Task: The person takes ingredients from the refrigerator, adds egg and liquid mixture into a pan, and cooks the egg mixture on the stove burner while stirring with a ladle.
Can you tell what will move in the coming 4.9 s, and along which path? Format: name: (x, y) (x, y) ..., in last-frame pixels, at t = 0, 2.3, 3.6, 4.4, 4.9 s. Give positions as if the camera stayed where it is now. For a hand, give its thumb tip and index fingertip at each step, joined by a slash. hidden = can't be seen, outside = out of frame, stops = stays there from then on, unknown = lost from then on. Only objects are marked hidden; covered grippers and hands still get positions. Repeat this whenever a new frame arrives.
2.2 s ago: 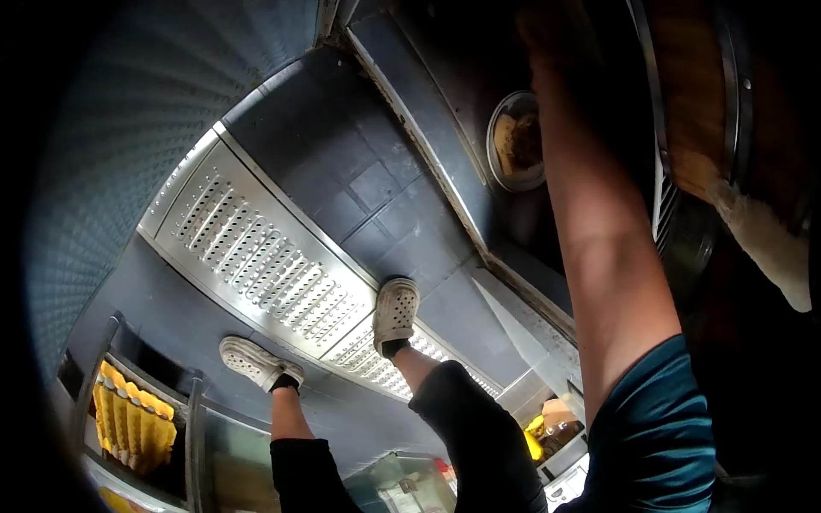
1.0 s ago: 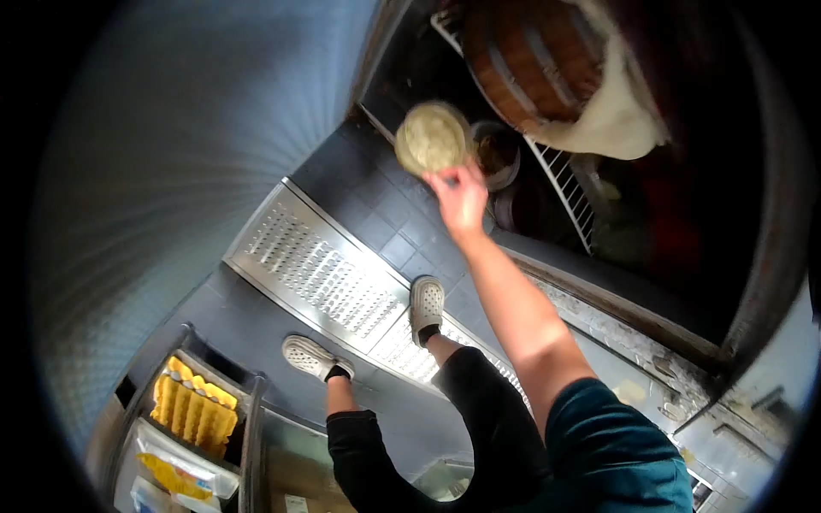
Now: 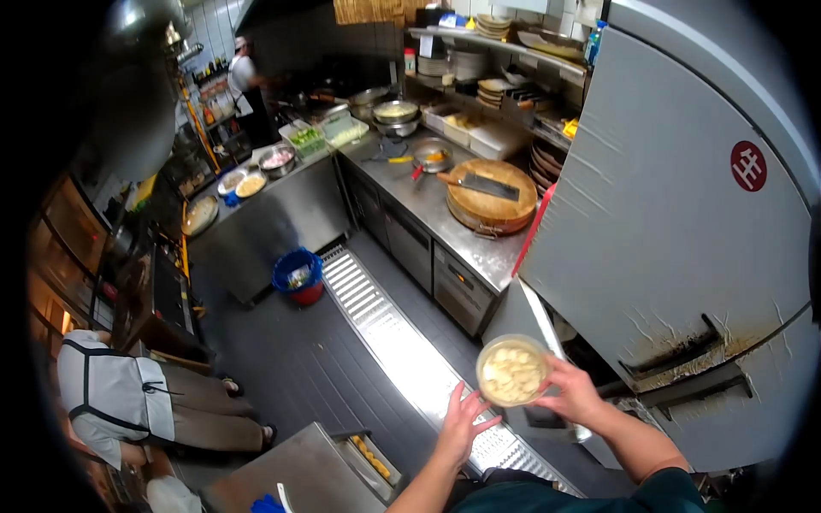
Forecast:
clear plastic tub of pale food pieces: (513, 371) hidden (159, 233) (114, 229) (115, 233)
steel saucepan with red handle: (432, 156) hidden (185, 159) (140, 180) (131, 185)
yellow-handled ladle: (412, 159) hidden (187, 166) (140, 187) (129, 193)

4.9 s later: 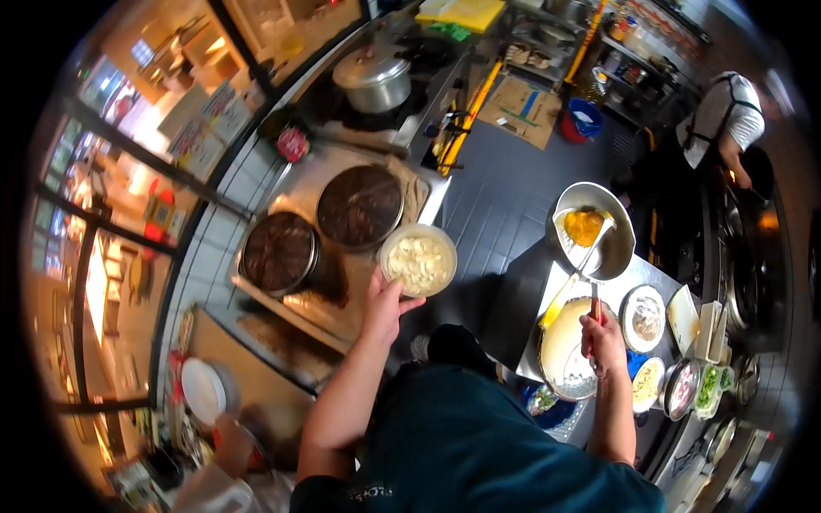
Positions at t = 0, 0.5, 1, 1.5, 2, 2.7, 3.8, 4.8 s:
clear plastic tub of pale food pieces: (418, 260) (489, 160) (496, 47) (436, 20) (419, 24) stops
steel saucepan with red handle: (593, 232) (615, 161) (620, 88) (582, 29) outside outside outside (496, 2)
yellow-handled ladle: (576, 273) (599, 188) (612, 105) (582, 40) (533, 7) (495, 2) (492, 0) (501, 10)
left hand: (402, 282)/(397, 258) (477, 167)/(479, 164) (497, 52)/(491, 53) (439, 22)/(433, 24) (423, 25)/(419, 29) outside outside outside
right hand: (586, 317)/(587, 323) (605, 222)/(607, 227) (620, 122)/(624, 125) (591, 48)/(594, 50) (545, 11)/(547, 12) (508, 6)/(511, 6) (504, 5)/(505, 6) (517, 16)/(519, 16)

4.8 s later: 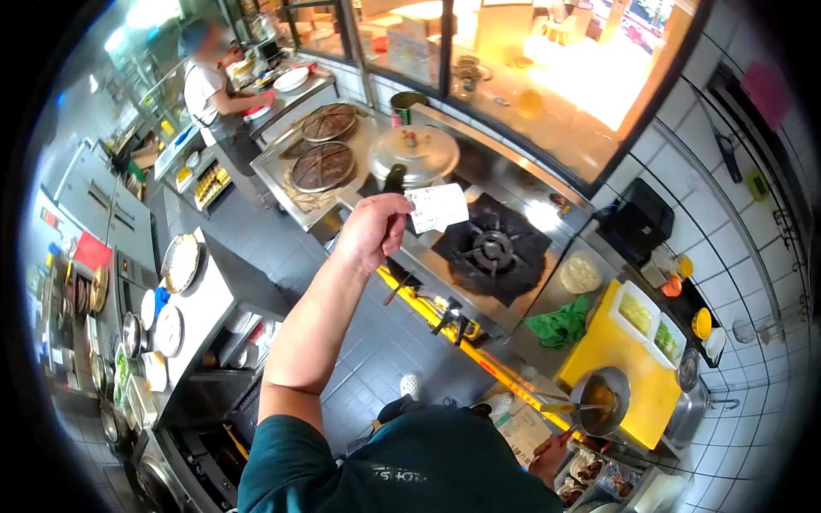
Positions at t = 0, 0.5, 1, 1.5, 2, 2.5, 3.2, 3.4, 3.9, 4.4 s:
steel saucepan with red handle: (599, 401) (586, 389) (599, 376) (602, 370) (603, 368) (604, 363) (598, 358) (585, 350) (532, 350) (481, 336)
yellow-handled ladle: (577, 407) (562, 395) (575, 381) (577, 374) (581, 373) (581, 370) (572, 361) (560, 352) hidden hidden
white paper order ticket: (436, 208) (291, 221) (271, 216) (270, 216) (267, 221) (274, 218) (263, 218) (254, 203) (249, 168) (271, 166)
left hand: (406, 203)/(403, 214) (264, 218)/(260, 231) (248, 215)/(242, 228) (249, 215)/(239, 230) (248, 220)/(240, 233) (256, 218)/(247, 231) (250, 219)/(242, 227) (244, 207)/(237, 212) (245, 172)/(245, 173) (272, 180)/(275, 181)
right hand: (555, 434)/(555, 439) (538, 427)/(540, 428) (554, 414)/(556, 419) (559, 406)/(561, 408) (560, 404)/(565, 400) (564, 400)/(565, 405) (558, 388)/(558, 390) (542, 374)/(540, 378) (486, 381)/(476, 393) (443, 367)/(425, 376)

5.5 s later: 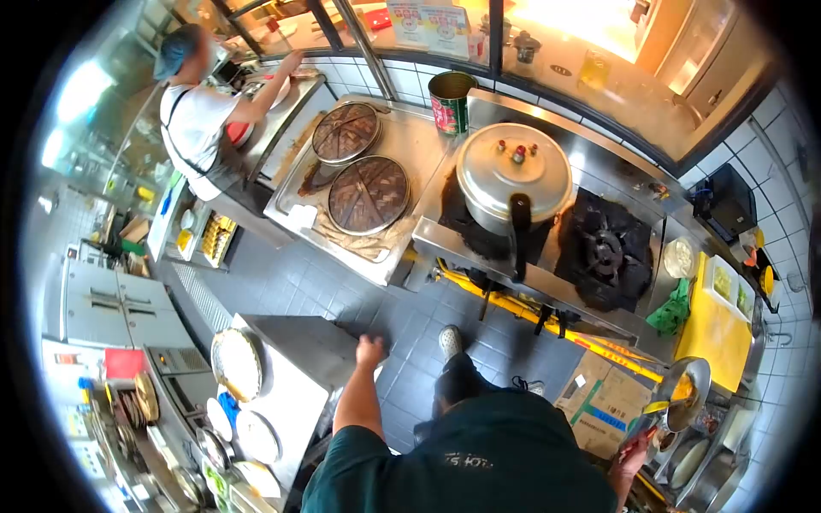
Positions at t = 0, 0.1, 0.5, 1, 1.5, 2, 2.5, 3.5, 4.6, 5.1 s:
steel saucepan with red handle: (681, 395) (689, 397) (706, 418) (710, 447) (717, 464) (720, 463) (725, 460) stops
yellow-handled ladle: (667, 404) (671, 407) (676, 435) (695, 451) (710, 460) (716, 460) (718, 463) (725, 457) stops
left hand: (379, 336)/(367, 336) (414, 366)/(399, 361) (535, 399)/(532, 383) (674, 423)/(686, 414) (739, 441)/(740, 436) (741, 458)/(736, 458) (751, 450)/(750, 448) (763, 440)/(760, 436) (753, 441)/(752, 438) (760, 437)/(758, 435)
right hand: (642, 433)/(642, 432) (647, 435)/(647, 435) (665, 460)/(665, 462) (678, 474)/(674, 476) (696, 474)/(692, 477) (703, 477)/(699, 478) (704, 483)/(699, 484) (710, 474)/(707, 475) stops

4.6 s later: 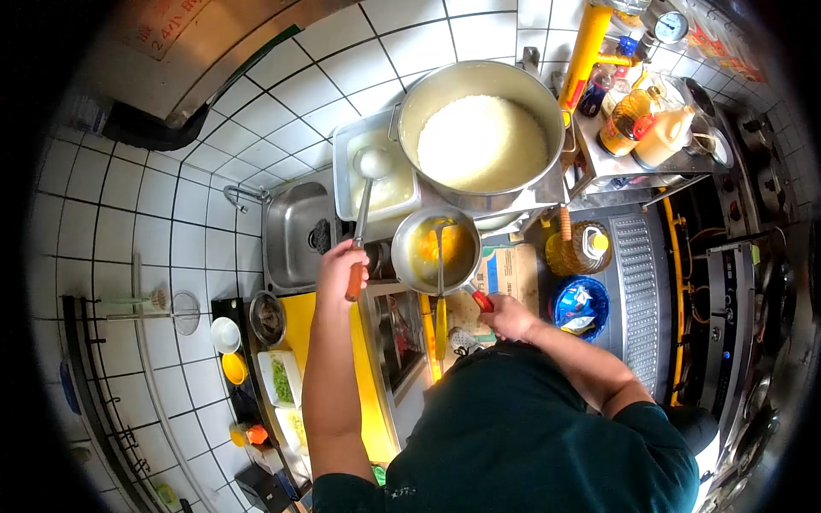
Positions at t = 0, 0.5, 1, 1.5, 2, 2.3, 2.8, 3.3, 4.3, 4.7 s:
steel saucepan with red handle: (436, 250) (431, 243) (426, 262) (458, 282) (565, 176) (575, 140) (577, 122) (568, 119) (572, 115) (567, 109)
yellow-handled ladle: (441, 292) (435, 286) (429, 303) (458, 337) (554, 231) (586, 184) (558, 201) (514, 175) (421, 108) (556, 157)
steel ladle with wooden handle: (363, 215) (353, 290) (340, 302) (356, 217) (425, 191) stops
left hand: (362, 254)/(362, 245) (343, 358)/(344, 338) (339, 369)/(336, 340) (364, 251)/(362, 242) (463, 262)/(443, 230) (586, 237)/(600, 205) (546, 258)/(559, 239) (506, 225)/(516, 209) (387, 115)/(394, 112) (522, 204)/(531, 190)
right hand: (482, 317)/(487, 316) (476, 312)/(481, 312) (469, 335)/(473, 335) (501, 384)/(505, 385) (593, 287)/(594, 291) (605, 238)/(607, 244) (598, 215)/(600, 219) (586, 213)/(588, 215) (594, 209)/(597, 214) (589, 201)/(593, 209)

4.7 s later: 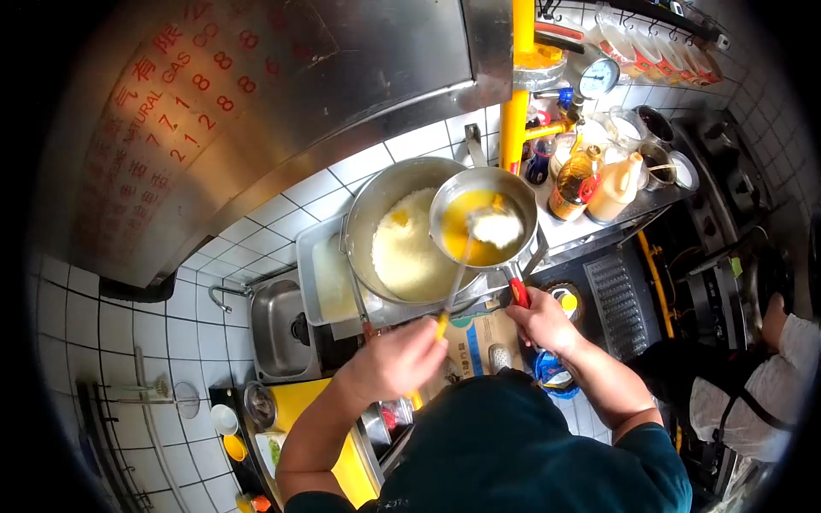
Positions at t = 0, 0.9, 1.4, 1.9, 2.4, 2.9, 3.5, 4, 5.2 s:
steel saucepan with red handle: (484, 218) (488, 215) (492, 216) (440, 247) (291, 511) outside outside stops
yellow-handled ladle: (453, 295) (378, 231) (351, 231) (435, 312) outside outside outside outside outside
left hand: (423, 345)/(428, 333) (377, 240)/(379, 234) (313, 257)/(321, 250) (463, 363)/(460, 345) outside outside outside outside outside
right hand: (510, 309)/(517, 313) (513, 309)/(520, 312) (516, 308)/(521, 310) (506, 327)/(509, 327) (397, 499)/(396, 496) outside outside outside outside

